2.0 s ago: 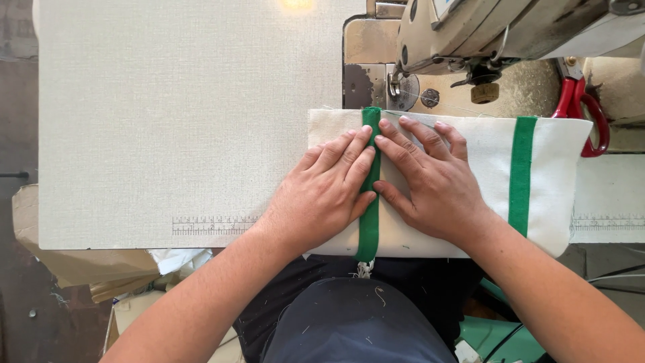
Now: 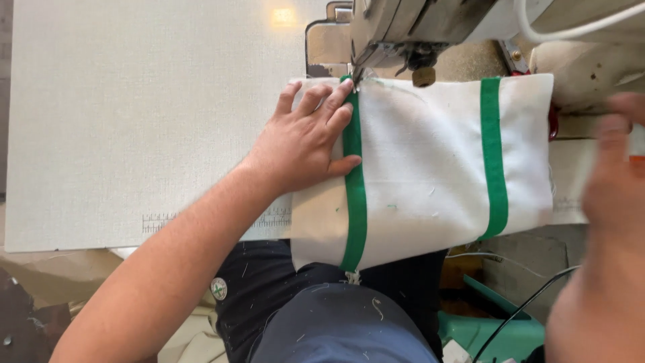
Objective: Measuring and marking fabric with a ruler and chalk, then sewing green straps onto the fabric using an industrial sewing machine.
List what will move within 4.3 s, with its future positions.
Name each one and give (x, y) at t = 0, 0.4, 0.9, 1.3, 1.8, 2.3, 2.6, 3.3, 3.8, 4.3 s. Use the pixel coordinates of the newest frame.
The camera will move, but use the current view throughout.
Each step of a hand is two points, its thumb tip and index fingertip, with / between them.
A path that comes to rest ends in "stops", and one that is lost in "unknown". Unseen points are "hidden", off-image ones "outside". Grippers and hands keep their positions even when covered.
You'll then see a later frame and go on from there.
white fabric panel with green strap: (423, 169) (427, 164) (425, 162) (424, 147) (419, 125) (422, 128) (424, 131) (420, 114) (420, 86) (423, 94)
left hand: (360, 159)/(346, 107) (348, 219)/(336, 151) (363, 188)/(354, 131) (362, 184)/(351, 124) (359, 138)/(350, 79) (344, 231)/(343, 180) (353, 195)/(345, 151) (360, 189)/(350, 130) (359, 164)/(358, 102) (360, 180)/(352, 120)

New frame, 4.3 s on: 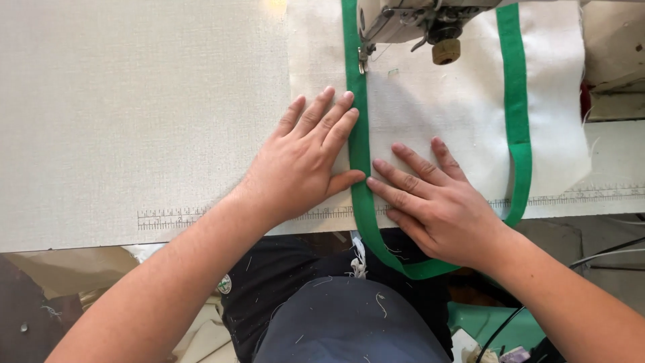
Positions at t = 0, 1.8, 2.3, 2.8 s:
white fabric panel with green strap: (435, 81) outside outside outside
left hand: (366, 176)/(356, 111) (362, 89)/(360, 26) (350, 47)/outside (283, 92)/(243, 46)

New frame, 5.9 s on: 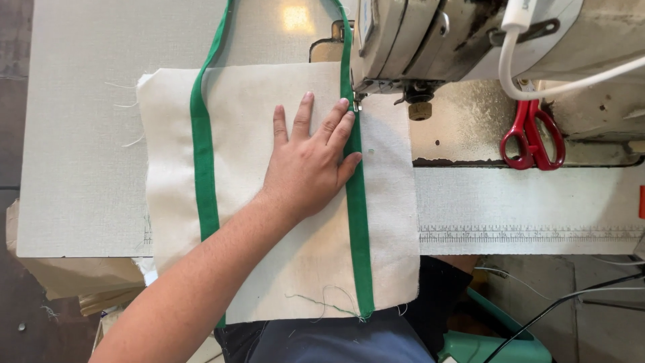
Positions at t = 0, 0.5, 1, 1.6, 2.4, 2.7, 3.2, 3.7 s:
white fabric panel with green strap: (280, 192) (276, 188) (273, 181) (282, 180) (280, 116) (275, 124) (277, 124) (277, 97)
left hand: (359, 154)/(350, 113) (356, 159)/(348, 123) (357, 152)/(349, 113) (366, 226)/(357, 173) (360, 168)/(354, 111) outside/(340, 337) (358, 222)/(350, 165) (358, 193)/(350, 133)

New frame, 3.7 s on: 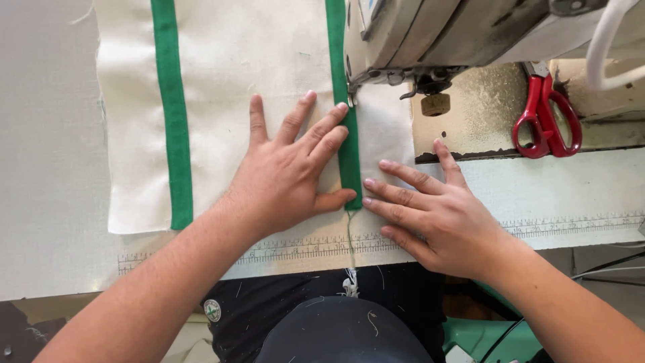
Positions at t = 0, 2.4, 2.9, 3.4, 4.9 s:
white fabric panel with green strap: (257, 91) outside (136, 106) (162, 228) (32, 186)
red-handled scissors: (542, 101) (542, 101) (542, 101) (548, 102) (459, 222)
left hand: (358, 196)/(345, 127) (314, 39)/outside (89, 137)/(14, 94) (250, 204)/(213, 137) (78, 124)/(66, 76)

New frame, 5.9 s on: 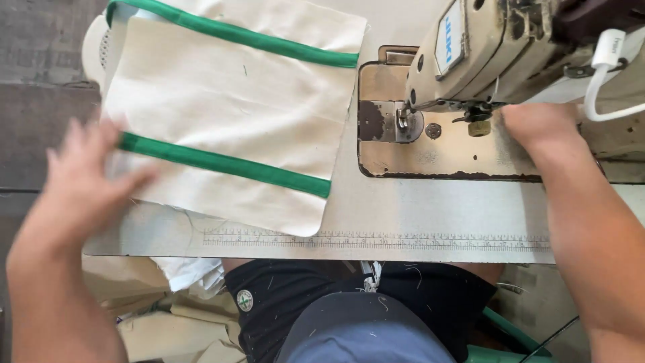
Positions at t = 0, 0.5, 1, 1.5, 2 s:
white fabric panel with green strap: (234, 106) (190, 224) (176, 169) (237, 153) (219, 153)
left hand: (167, 167)/(126, 103) (68, 321)/(58, 300) (197, 49)/outside (234, 90)/(201, 46) (324, 337)/(331, 291)
right hand: (513, 112)/(518, 110) (310, 311)/(275, 307) (335, 260)/(337, 253) (339, 231)/(348, 169) (482, 242)/(501, 203)

